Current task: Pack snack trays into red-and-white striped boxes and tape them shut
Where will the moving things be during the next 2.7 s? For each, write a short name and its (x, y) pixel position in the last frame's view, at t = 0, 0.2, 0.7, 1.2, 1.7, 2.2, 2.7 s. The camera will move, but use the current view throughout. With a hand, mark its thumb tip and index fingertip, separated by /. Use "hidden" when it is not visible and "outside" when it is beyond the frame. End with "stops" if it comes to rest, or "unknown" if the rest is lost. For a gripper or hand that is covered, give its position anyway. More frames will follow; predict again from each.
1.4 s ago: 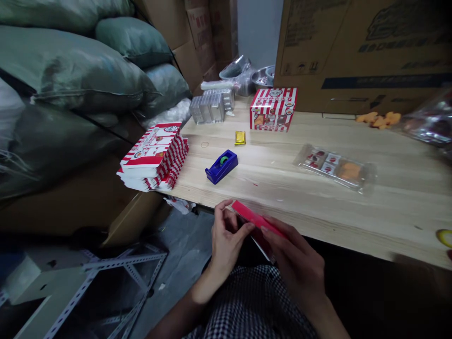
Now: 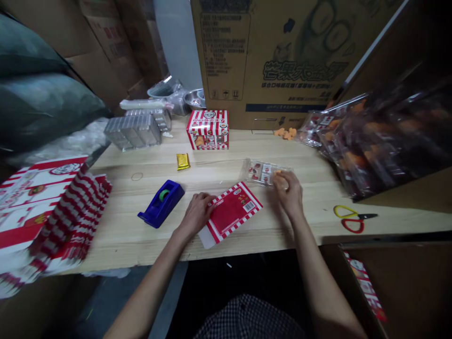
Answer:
flat red-and-white striped box: (230, 213) (231, 212) (231, 214) (238, 210) (223, 219) (228, 226) (233, 233)
clear-wrapped snack tray: (268, 174) (265, 173) (290, 175) (238, 258) (129, 280) (142, 273) (166, 279)
left hand: (215, 204)/(219, 199) (212, 205)/(213, 194) (208, 215)/(210, 203) (205, 254)/(198, 225) (108, 306)/(106, 290) (124, 285)/(121, 275) (147, 275)/(147, 263)
right hand: (271, 182)/(274, 176) (263, 174)/(272, 162) (295, 166)/(302, 169) (237, 242)/(233, 230) (234, 238)/(214, 199) (235, 249)/(207, 209) (241, 257)/(211, 218)

